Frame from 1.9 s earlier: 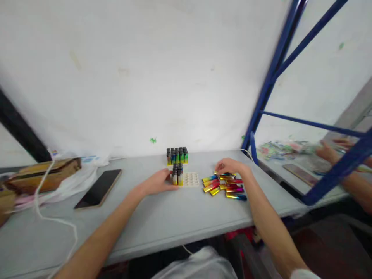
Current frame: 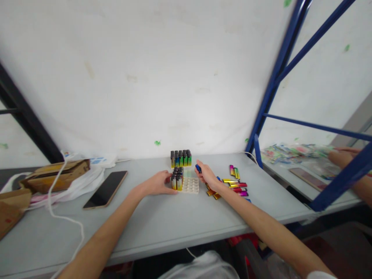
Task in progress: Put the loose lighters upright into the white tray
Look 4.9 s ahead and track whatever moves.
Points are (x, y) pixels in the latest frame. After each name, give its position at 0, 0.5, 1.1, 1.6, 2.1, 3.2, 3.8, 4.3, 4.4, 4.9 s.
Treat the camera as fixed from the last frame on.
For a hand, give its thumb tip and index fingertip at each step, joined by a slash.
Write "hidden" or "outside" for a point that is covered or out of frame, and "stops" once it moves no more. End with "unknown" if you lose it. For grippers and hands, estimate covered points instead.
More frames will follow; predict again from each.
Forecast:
blue and gold lighter: (198, 168) (194, 170) (190, 169) (186, 172) stops
magenta and gold lighter: (232, 170) (232, 170) (232, 170) (232, 170) hidden (197, 159) (196, 165) (199, 169) (199, 169) (192, 169)
right hand: (196, 161)/(197, 173) (193, 161)/(192, 173) (188, 167)/(190, 165) (184, 174)/(183, 170) (220, 161)/(224, 160) (198, 158)/(195, 155) (191, 165)/(193, 170) (194, 168)/(199, 176) (195, 169)/(199, 176) (190, 169)/(191, 174)

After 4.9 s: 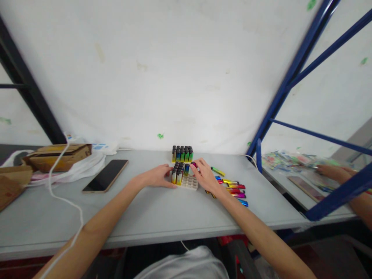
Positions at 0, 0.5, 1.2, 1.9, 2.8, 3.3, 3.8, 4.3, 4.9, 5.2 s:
magenta and gold lighter: (194, 166) (187, 172) (187, 170) (187, 170) (187, 170) (187, 170) hidden hidden hidden hidden
green and gold lighter: (218, 171) (218, 171) (215, 170) hidden (194, 172) (189, 173) stops
right hand: (191, 166)/(192, 170) (188, 172)/(190, 174) (211, 164)/(212, 164) unknown

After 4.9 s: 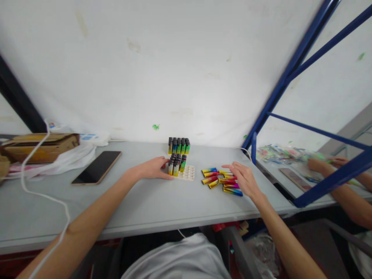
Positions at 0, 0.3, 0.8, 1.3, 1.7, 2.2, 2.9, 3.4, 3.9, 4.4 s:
silver and gold lighter: hidden hidden hidden (217, 165) (217, 165) (216, 162) (202, 149) (198, 158) stops
right hand: (230, 165)/(221, 167) (218, 179)/(215, 168) (210, 167)/(208, 159) (220, 175)/(218, 175) (226, 169)/(223, 168) (218, 165)/(218, 164) (201, 140)/(200, 147) (197, 146)/(198, 160) stops

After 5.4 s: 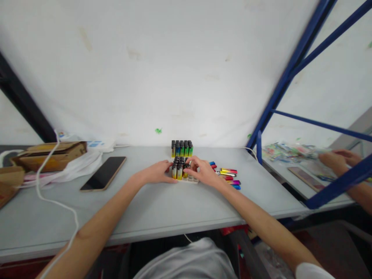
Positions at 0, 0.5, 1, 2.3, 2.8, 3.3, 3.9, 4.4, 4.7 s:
silver and gold lighter: (228, 174) (228, 174) (225, 172) hidden (197, 161) (196, 161) (191, 170) (187, 172) (185, 173)
right hand: (184, 171)/(186, 165) (185, 169)/(185, 165) (223, 169)/(223, 170) unknown

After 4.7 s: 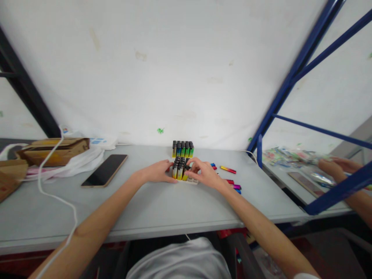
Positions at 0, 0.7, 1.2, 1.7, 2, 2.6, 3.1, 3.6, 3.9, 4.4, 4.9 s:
red and gold lighter: (228, 169) (228, 169) (228, 169) (228, 169) (227, 167) (212, 151) (204, 162) (200, 162) (198, 163) (192, 165) (192, 165)
right hand: (185, 173)/(187, 167) (187, 169)/(184, 162) (218, 149)/(211, 146) (236, 178)/(232, 173) (228, 168)/(229, 168) (213, 144)/(212, 148) (197, 159)/(203, 168) unknown

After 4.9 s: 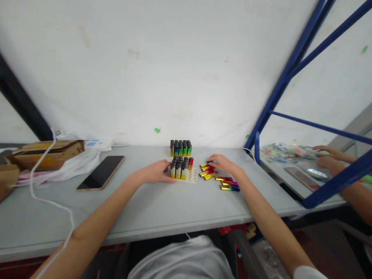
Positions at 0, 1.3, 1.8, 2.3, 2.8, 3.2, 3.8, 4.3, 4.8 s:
blue and gold lighter: (206, 165) (204, 160) (203, 160) (203, 160) (195, 167) (190, 165) stops
red and gold lighter: (208, 168) (208, 168) (208, 168) (208, 168) (208, 168) (208, 168) (208, 168) (207, 167) (208, 159)
right hand: (209, 165)/(207, 164) (197, 157)/(202, 166) (196, 159)/(200, 167) (197, 159)/(201, 166) (191, 164)/(196, 170) (188, 167)/(190, 168) (208, 157)/(207, 161) (207, 170)/(205, 170) (207, 159)/(205, 161)

